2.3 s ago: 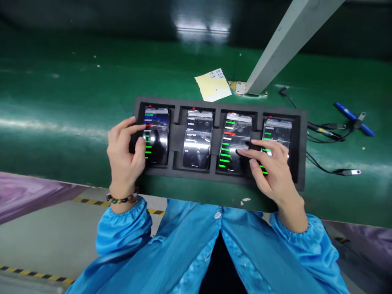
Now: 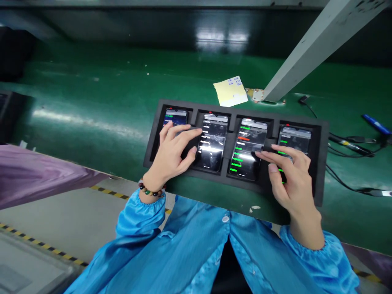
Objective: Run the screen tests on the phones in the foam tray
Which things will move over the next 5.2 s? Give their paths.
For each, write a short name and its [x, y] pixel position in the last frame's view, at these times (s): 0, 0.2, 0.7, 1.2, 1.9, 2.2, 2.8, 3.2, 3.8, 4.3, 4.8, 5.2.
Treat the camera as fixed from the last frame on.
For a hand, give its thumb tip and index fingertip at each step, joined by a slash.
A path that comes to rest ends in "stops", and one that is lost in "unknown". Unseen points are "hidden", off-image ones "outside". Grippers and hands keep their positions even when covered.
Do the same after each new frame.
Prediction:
left hand: [195, 148]/[203, 131] [198, 152]/[207, 141] [187, 150]/[198, 143] [192, 157]/[205, 152] [200, 145]/[211, 129] [193, 168]/[209, 167] [193, 166]/[207, 159] [192, 171]/[207, 167] [200, 163]/[211, 147] [200, 164]/[211, 144] [200, 164]/[211, 144] [199, 172]/[216, 160]

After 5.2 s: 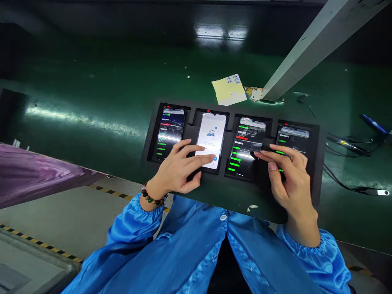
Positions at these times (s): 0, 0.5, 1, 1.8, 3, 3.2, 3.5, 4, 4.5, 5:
left hand: [197, 171]/[215, 159] [149, 136]/[143, 123] [194, 169]/[196, 156] [198, 180]/[207, 165] [185, 164]/[190, 154] [182, 160]/[184, 149] [169, 148]/[163, 131] [211, 158]/[213, 133] [204, 165]/[214, 154] [204, 145]/[214, 131]
right hand: [270, 164]/[259, 154] [244, 176]/[236, 164] [233, 171]/[222, 162] [230, 172]/[217, 163] unknown

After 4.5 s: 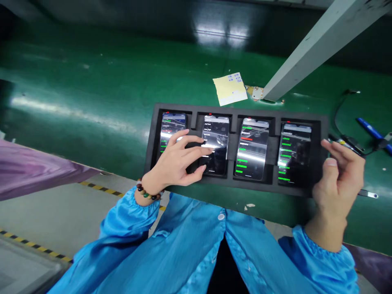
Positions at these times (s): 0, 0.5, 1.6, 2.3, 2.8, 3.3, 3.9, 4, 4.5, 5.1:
left hand: [203, 163]/[213, 152] [203, 143]/[214, 129] [165, 132]/[161, 116] [160, 131]/[158, 118] [159, 136]/[169, 126] [157, 135]/[164, 124] [164, 147]/[159, 122] [165, 146]/[159, 122] [160, 125]/[165, 111] [159, 152]/[166, 138]
right hand: [327, 160]/[334, 142] [326, 161]/[336, 141] [320, 162]/[307, 151] [258, 171]/[246, 160] [230, 156]/[219, 138] [229, 165]/[215, 156] [233, 161]/[220, 153] [235, 160]/[222, 151] [219, 130]/[209, 121] [212, 160]/[199, 151]

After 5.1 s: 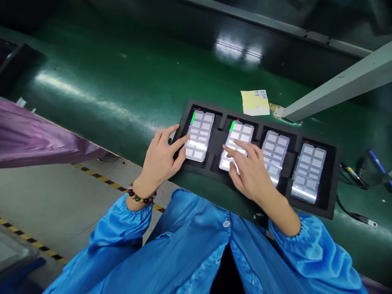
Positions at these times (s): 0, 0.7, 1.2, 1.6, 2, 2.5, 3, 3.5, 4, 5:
left hand: [182, 148]/[190, 136] [183, 166]/[192, 162] [185, 170]/[196, 164] [173, 161]/[180, 157] [186, 168]/[194, 164] [191, 163]/[205, 155] [199, 145]/[210, 132] [203, 129]/[212, 117] [195, 124]/[201, 115] [186, 163]/[193, 157]
right hand: [233, 164]/[222, 153] [245, 183]/[234, 181] [251, 186]/[242, 186] [251, 186]/[242, 185] [252, 185]/[243, 184] [252, 173]/[244, 164] [253, 157]/[248, 145] [251, 143]/[246, 131] [248, 139]/[243, 129] [241, 179]/[230, 175]

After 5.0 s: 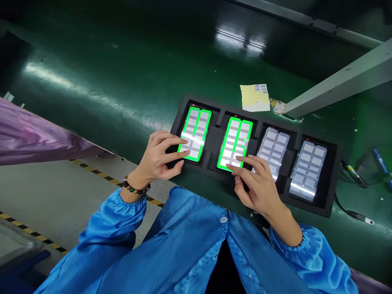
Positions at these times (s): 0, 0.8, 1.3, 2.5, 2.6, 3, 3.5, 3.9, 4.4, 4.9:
left hand: [182, 161]/[190, 155] [177, 154]/[183, 148] [191, 163]/[201, 153] [189, 147]/[194, 134] [195, 148]/[201, 136] [180, 144]/[184, 136] [181, 144]/[185, 136] [190, 140]/[194, 131] [181, 141]/[186, 134] [193, 142]/[198, 129]
right hand: [239, 178]/[227, 173] [240, 172]/[227, 162] [250, 176]/[239, 165] [243, 155]/[232, 144] [252, 156]/[241, 148] [242, 157]/[229, 146] [256, 156]/[245, 149] [255, 159]/[245, 154] [234, 155]/[222, 145] [252, 151]/[241, 143]

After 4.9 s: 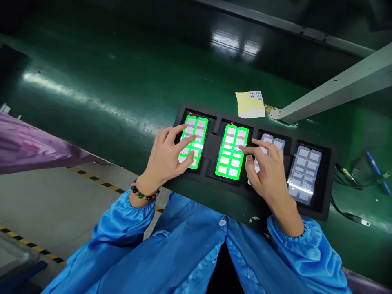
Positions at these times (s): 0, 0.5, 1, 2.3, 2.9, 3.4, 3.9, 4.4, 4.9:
left hand: [191, 150]/[196, 137] [185, 146]/[190, 136] [198, 142]/[203, 130] [183, 130]/[183, 115] [253, 156]/[265, 143] [256, 159]/[263, 146] [244, 180]/[253, 168] [232, 190]/[244, 189] [237, 183]/[247, 177]
right hand: [249, 158]/[238, 150] [249, 157]/[238, 148] [237, 150]/[226, 138] [329, 163]/[329, 150] [299, 166]/[299, 151] [296, 170]/[291, 156] [288, 193]/[283, 178] [288, 209]/[277, 198] [297, 211]/[288, 201]

